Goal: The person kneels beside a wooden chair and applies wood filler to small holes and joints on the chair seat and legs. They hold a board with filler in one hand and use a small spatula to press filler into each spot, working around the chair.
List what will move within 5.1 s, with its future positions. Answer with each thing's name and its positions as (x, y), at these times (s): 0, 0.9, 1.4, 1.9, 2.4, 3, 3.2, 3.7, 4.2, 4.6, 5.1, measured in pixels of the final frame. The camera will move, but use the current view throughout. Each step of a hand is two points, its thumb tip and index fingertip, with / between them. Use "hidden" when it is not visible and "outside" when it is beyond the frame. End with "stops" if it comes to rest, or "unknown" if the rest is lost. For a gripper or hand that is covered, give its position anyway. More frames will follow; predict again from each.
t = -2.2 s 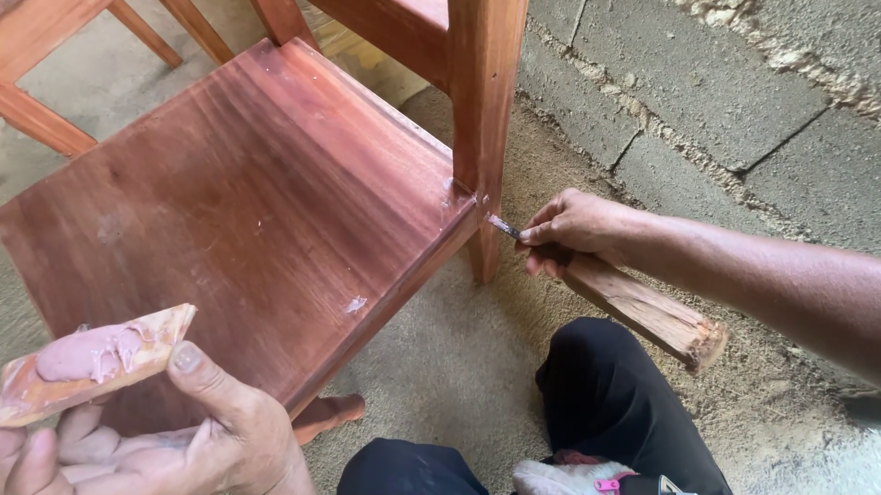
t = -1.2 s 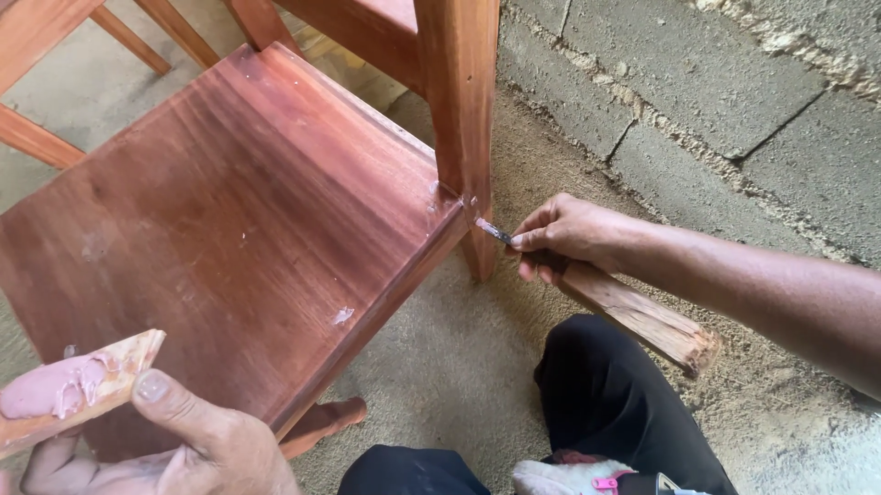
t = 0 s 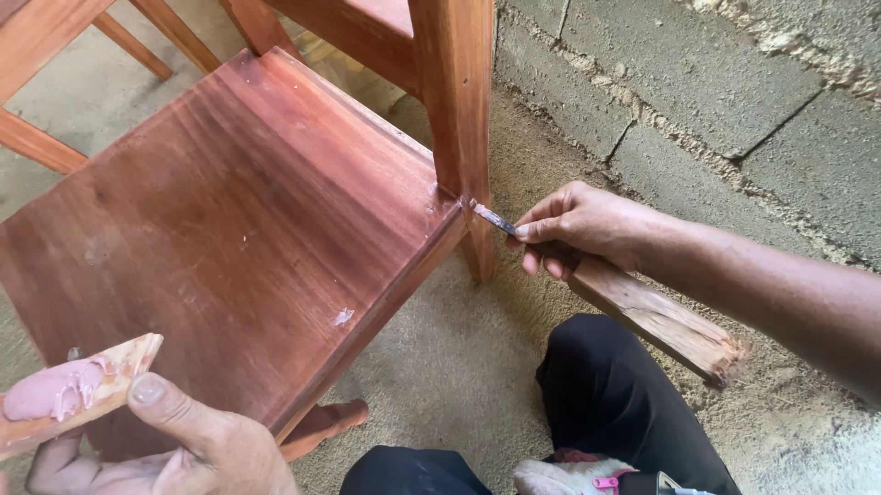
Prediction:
small wooden board with pink filler: (66, 395) (69, 392) (76, 395) (77, 394) (74, 394) (70, 402) (71, 400) (35, 415) (38, 401) (29, 400) (25, 402)
wooden-handled spatula: (613, 293) (612, 293) (628, 292) (617, 297) (614, 295) (633, 310) (628, 307) (644, 86) (460, 35) outside outside
left hand: (152, 387)/(84, 404) (151, 399)/(89, 410) (146, 396)/(91, 409) (148, 401)/(93, 410) (146, 403)/(90, 410) (155, 388)/(25, 457) (154, 382)/(31, 444) (112, 390)/outside (119, 385)/outside (115, 377)/outside (100, 368)/outside
right hand: (523, 229)/(513, 245) (519, 232)/(510, 246) (529, 225)/(515, 239) (520, 232)/(508, 244) (524, 228)/(511, 240) (544, 234)/(531, 248) (535, 240)/(522, 254) (535, 188)/(493, 177) (428, 161)/(421, 153) (416, 142)/(406, 130) (420, 151)/(412, 132)

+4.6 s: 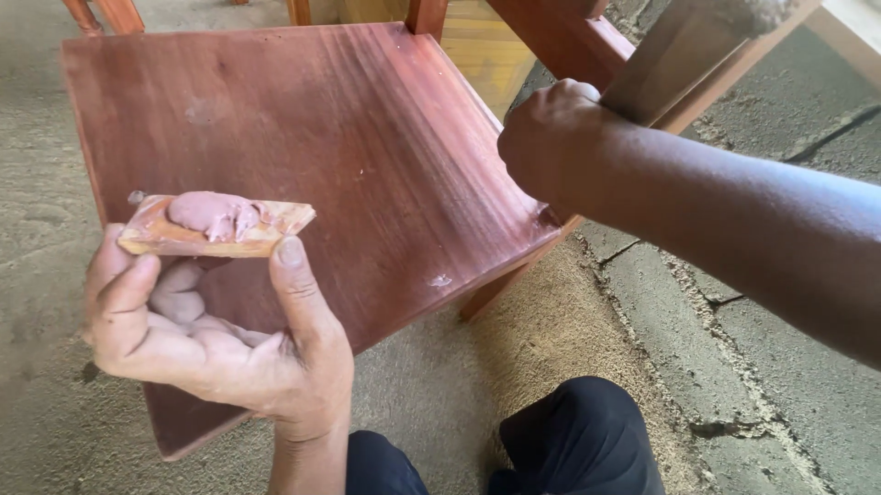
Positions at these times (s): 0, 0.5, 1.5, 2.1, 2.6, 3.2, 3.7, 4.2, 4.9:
small wooden board with pink filler: (216, 226) (205, 225) (214, 232) (224, 231) (231, 234) (239, 237) (247, 227) stops
wooden-handled spatula: (658, 76) (658, 69) (739, 127) (684, 104) (679, 117) (713, 129) (705, 134) (724, 141) (719, 128)
left hand: (288, 245)/(160, 265) (280, 229)/(150, 264) (283, 251)/(161, 270) (292, 259)/(170, 279) unknown
right hand: (566, 172)/(563, 158) (548, 181)/(546, 163) (600, 210)/(612, 197) (596, 192)/(603, 182) (593, 189)/(602, 191) (598, 199)/(611, 204) (599, 202)/(615, 209) (613, 209)/(629, 207) (617, 203)/(639, 202)

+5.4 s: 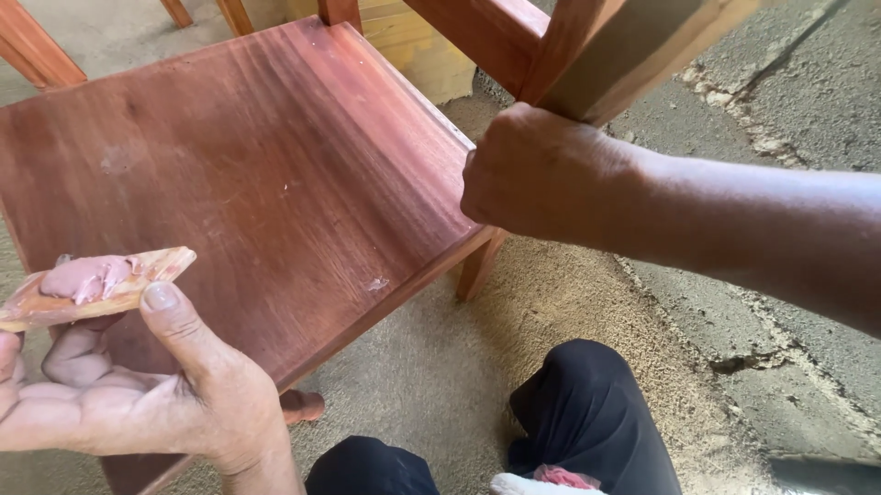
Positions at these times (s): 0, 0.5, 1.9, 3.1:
wooden-handled spatula: (617, 66) (591, 67) (588, 64) (619, 76)
right hand: (539, 162)/(550, 155) (514, 163)/(537, 164) (506, 181)/(520, 185) (528, 188)/(544, 191)

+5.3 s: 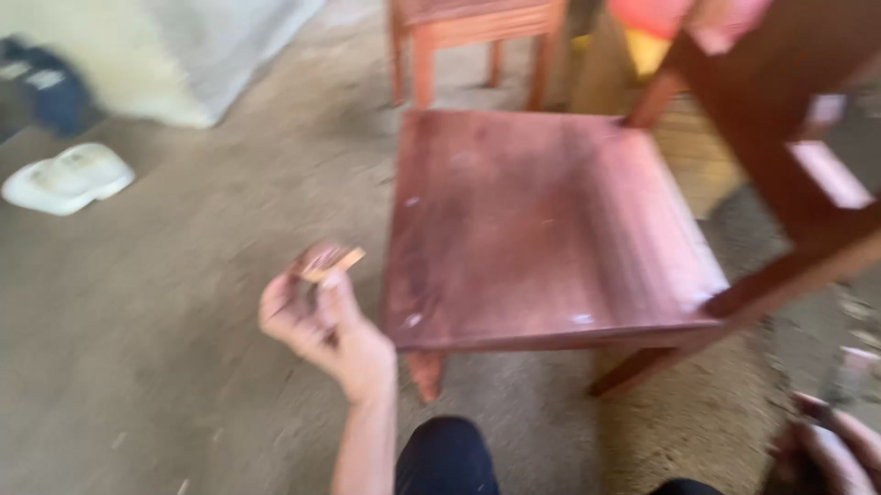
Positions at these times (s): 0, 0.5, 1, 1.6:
small wooden board with pink filler: (330, 264) (375, 269) (336, 227) (250, 163)
wooden-handled spatula: (833, 426) (831, 351) (767, 338) (656, 374)
reddish wooden chair with filler spots: (530, 231) (530, 231) (518, 219) (480, 195)
left hand: (340, 276)/(292, 277) (410, 280)/(342, 288) (365, 223)/(297, 233) (266, 163)/(218, 165)
right hand: (845, 422)/(828, 406) outside (812, 288)/(795, 284) (683, 335)/(667, 324)

